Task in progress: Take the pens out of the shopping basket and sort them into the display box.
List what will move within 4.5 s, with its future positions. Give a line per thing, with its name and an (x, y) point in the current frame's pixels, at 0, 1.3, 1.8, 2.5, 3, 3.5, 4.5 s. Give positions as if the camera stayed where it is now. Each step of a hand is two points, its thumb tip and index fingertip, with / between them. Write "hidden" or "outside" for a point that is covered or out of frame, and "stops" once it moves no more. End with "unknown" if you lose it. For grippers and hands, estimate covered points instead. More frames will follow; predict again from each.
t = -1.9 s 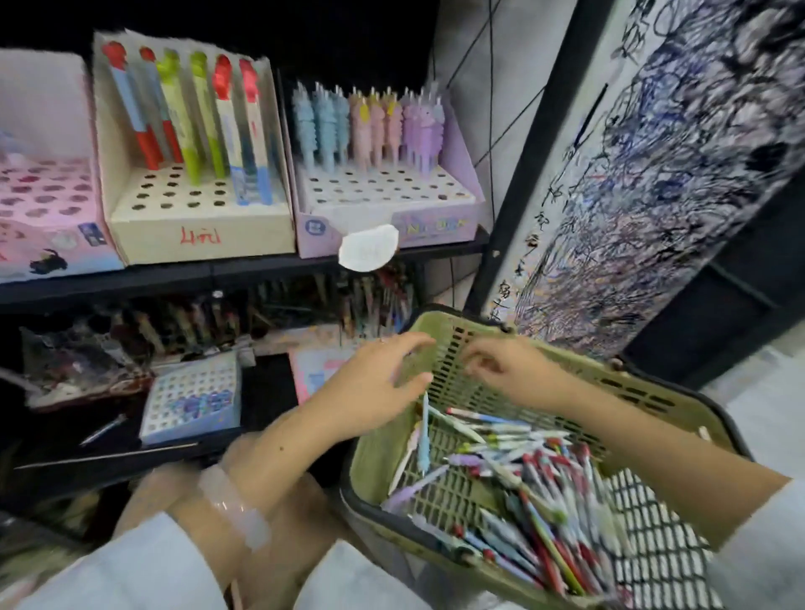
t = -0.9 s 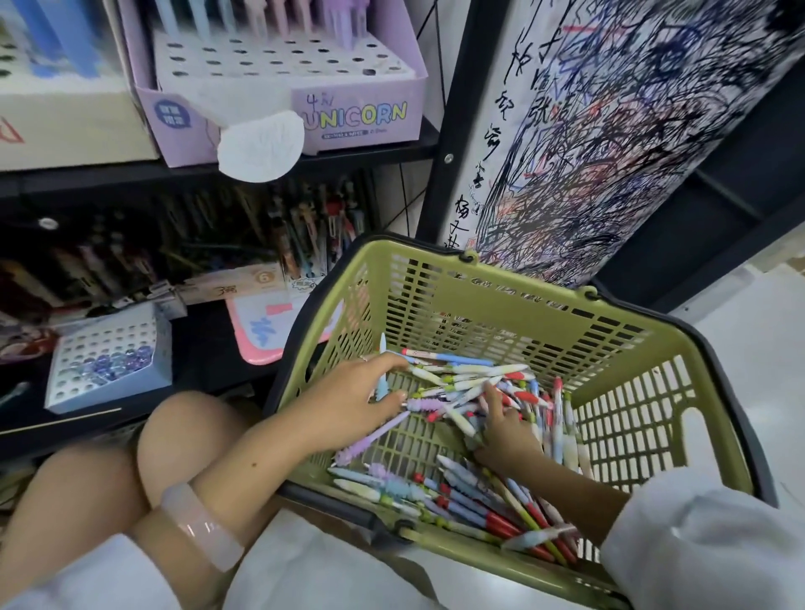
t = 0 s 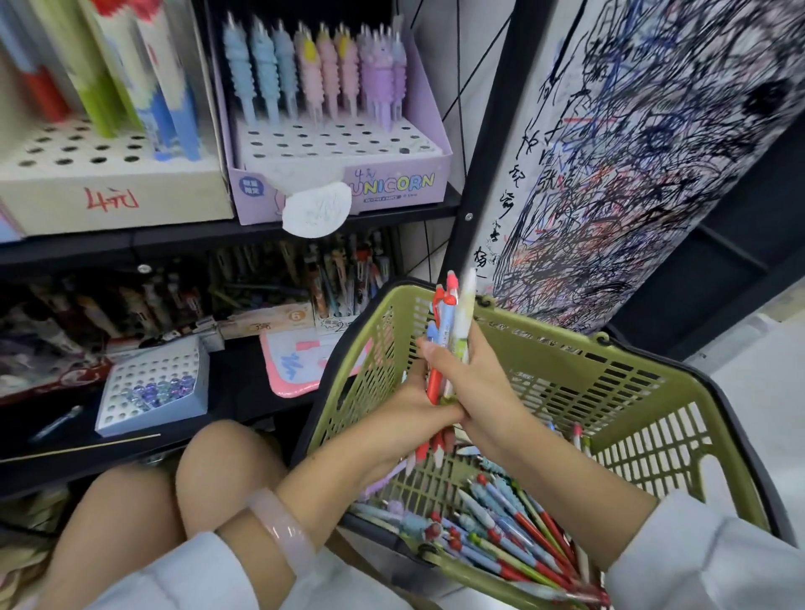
red and light blue pen: (439, 346) (278, 233) outside outside outside outside outside
white pen with green top: (462, 325) hidden outside outside outside outside outside
white pen with red top: hidden (254, 175) outside outside outside outside outside
pink unicorn pen: hidden (254, 251) outside outside outside hidden hidden
left hand: (463, 411)/(454, 348) (293, 276)/(299, 275) outside outside outside outside outside
right hand: (419, 342)/(425, 314) (286, 243)/(273, 215) outside outside outside outside outside

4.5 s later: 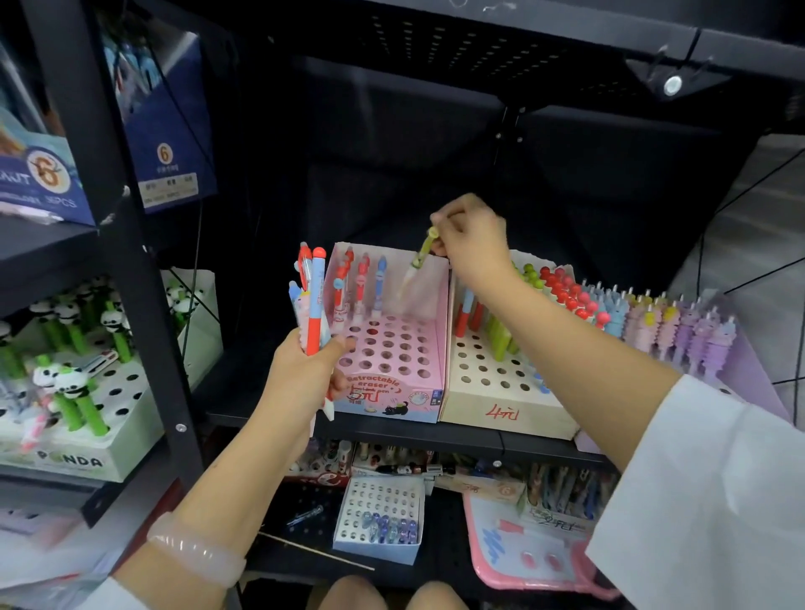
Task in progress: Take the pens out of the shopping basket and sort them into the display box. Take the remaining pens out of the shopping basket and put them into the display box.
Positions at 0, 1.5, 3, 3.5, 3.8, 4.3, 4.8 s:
red and light blue pen: (316, 303) (278, 307) (344, 328) (579, 335) (600, 347) (610, 352) (589, 336)
white pen with green top: (418, 262) (412, 291) stops
white pen with red top: (304, 277) (367, 271) hidden hidden hidden hidden hidden
pink unicorn pen: hidden hidden (410, 285) (710, 309) (699, 326) (685, 332) hidden
white pen with blue top and red grip: (298, 308) (265, 317) (368, 341) (588, 344) (605, 353) (614, 355) (598, 340)
left hand: (351, 336)/(343, 330) (307, 331)/(307, 341) (387, 330)/(399, 341) (599, 358)/(607, 364) (612, 368)/(627, 377) (617, 371)/(628, 374) (595, 357)/(613, 356)
right hand: (436, 211)/(436, 218) (381, 236)/(380, 218) (419, 258)/(412, 246) (718, 269)/(725, 264) (700, 296)/(709, 286) (677, 309)/(687, 301) (653, 283)/(653, 299)

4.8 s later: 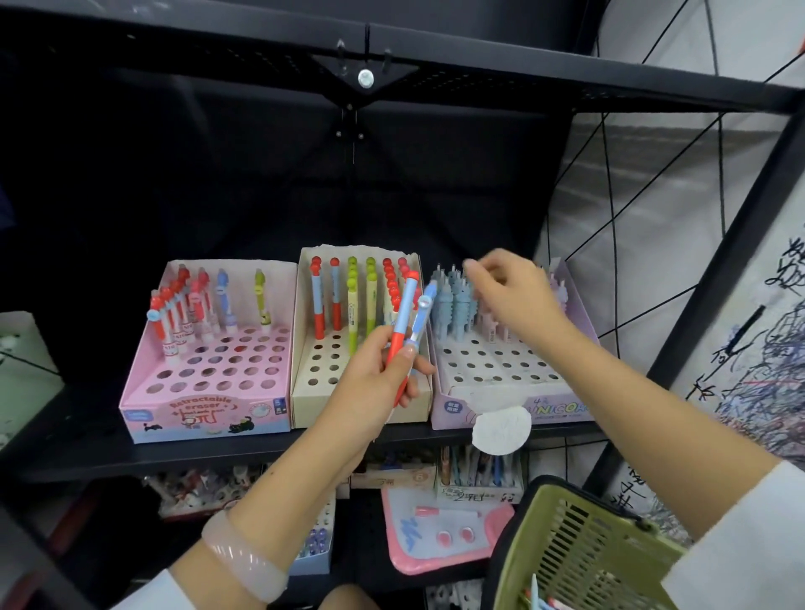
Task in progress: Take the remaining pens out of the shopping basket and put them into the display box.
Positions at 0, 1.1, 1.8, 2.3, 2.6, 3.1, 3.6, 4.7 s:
red and light blue pen: (402, 321) (135, 318) (161, 329) (275, 292) (329, 276) (335, 280) (337, 282) (337, 300)
white pen with blue top and red grip: (419, 323) (240, 281) (246, 299) stops
left hand: (410, 340)/(424, 337) (130, 346)/(158, 342) (153, 353)/(162, 337) (256, 337)/(255, 325) (261, 347)/(262, 323) (257, 352)/(262, 327) (262, 353)/(264, 326) (283, 369)/(292, 343)
right hand: (466, 261)/(471, 276) (237, 249)/(244, 245) (242, 282)/(250, 259) (274, 273)/(275, 272) (324, 260)/(329, 252) (325, 262)/(337, 256) (329, 267)/(336, 262) (329, 261)/(321, 259)

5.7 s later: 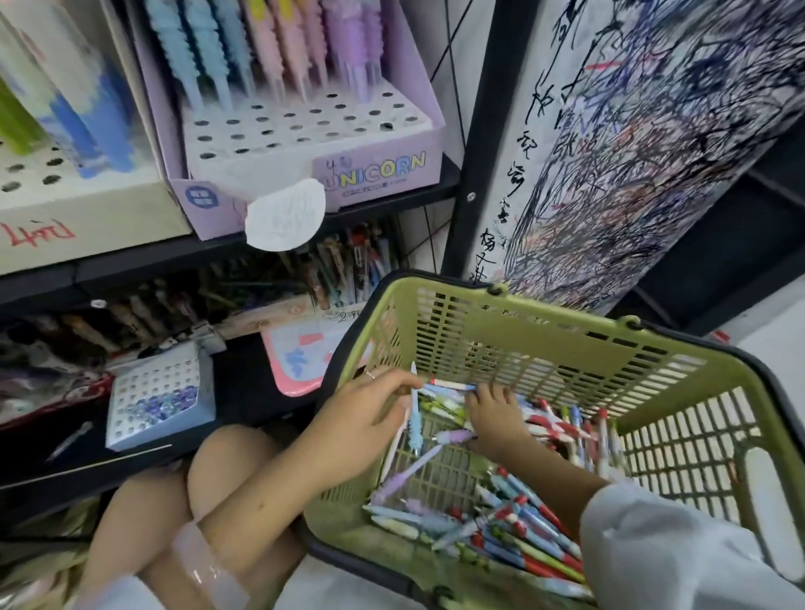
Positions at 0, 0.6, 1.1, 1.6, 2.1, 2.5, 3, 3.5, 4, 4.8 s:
white pen with green top: hidden (509, 352) (468, 314) (360, 253) outside outside outside outside stops
white pen with pink top: hidden hidden (435, 301) (343, 245) outside outside outside outside outside outside
white pen with blue top and red grip: hidden (506, 469) (426, 452) (220, 426) outside outside outside outside outside outside
left hand: (411, 390)/(430, 378) (442, 403)/(447, 376) (460, 400)/(459, 346) (362, 358)/(370, 336) outside outside outside outside outside outside
right hand: (463, 433)/(468, 386) (467, 389)/(476, 394) (411, 331)/(397, 329) (376, 209)/(342, 223) outside outside outside outside outside outside

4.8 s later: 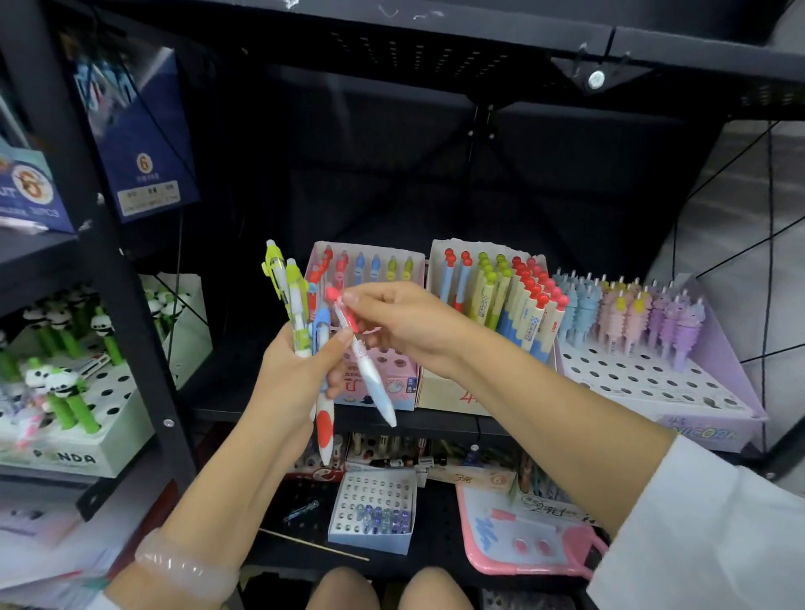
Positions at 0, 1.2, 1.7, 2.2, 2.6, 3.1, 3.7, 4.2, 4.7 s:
white pen with pink top: (361, 356) (336, 291) stops
white pen with blue top and red grip: (323, 387) (283, 396) (305, 392) (371, 270) (370, 289) stops
white pen with green top: (279, 283) (230, 308) (256, 305) (284, 316) (286, 317) (316, 313) (391, 293) stops
white pen with green top: (298, 312) (254, 338) (278, 339) (271, 354) (268, 361) (286, 361) (301, 367) (311, 357) (406, 257)
left hand: (345, 326)/(335, 328) (288, 339)/(293, 340) (317, 344)/(313, 345) (293, 330)/(306, 335) (297, 340)/(299, 348) (310, 335)/(319, 341) (303, 340)/(323, 351) (312, 332)/(321, 344) (310, 324)/(318, 303)
right hand: (342, 297)/(328, 308) (331, 275)/(344, 260) (299, 336)/(306, 343) (379, 235)/(385, 237) (354, 274)/(362, 272) (317, 256)/(318, 276) (392, 266)/(403, 266) (326, 270)/(335, 288) (408, 213)/(422, 209)

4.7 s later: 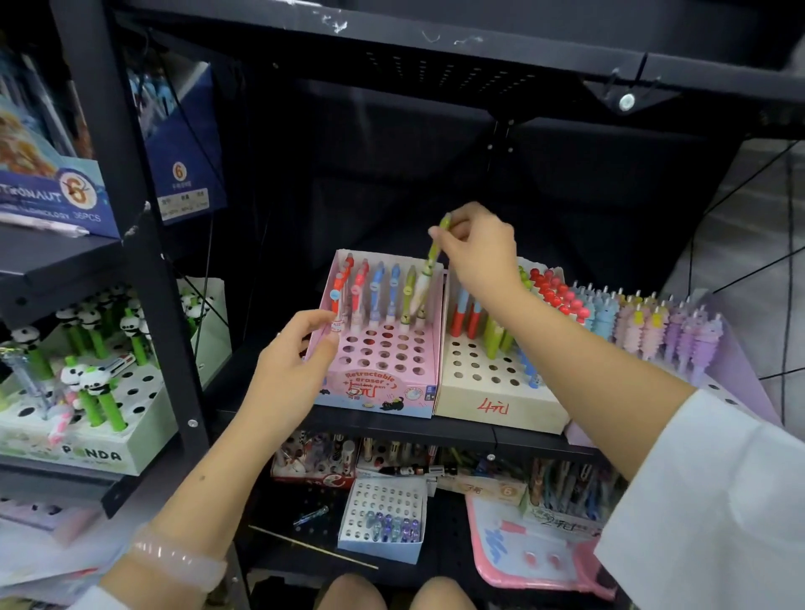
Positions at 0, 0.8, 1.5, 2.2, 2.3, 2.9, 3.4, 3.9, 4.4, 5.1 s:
white pen with green top: (428, 267) (424, 301) stops
bunch of assorted pens: hidden hidden hidden outside outside outside outside (614, 517) (444, 421) (310, 372)
white pen with blue top and red grip: hidden hidden hidden hidden hidden hidden outside (641, 511) (568, 326) (398, 286)
left hand: (335, 330)/(343, 311) (346, 357)/(349, 329) (694, 601)/(726, 602) outside outside outside outside (638, 540)/(637, 545) (464, 406)/(466, 413) (329, 360)/(338, 377)
right hand: (431, 224)/(443, 221) (422, 286)/(434, 282) (706, 587)/(688, 581) outside outside outside (731, 585)/(721, 591) (655, 470)/(641, 481) (592, 274)/(596, 272) (403, 252)/(409, 253)

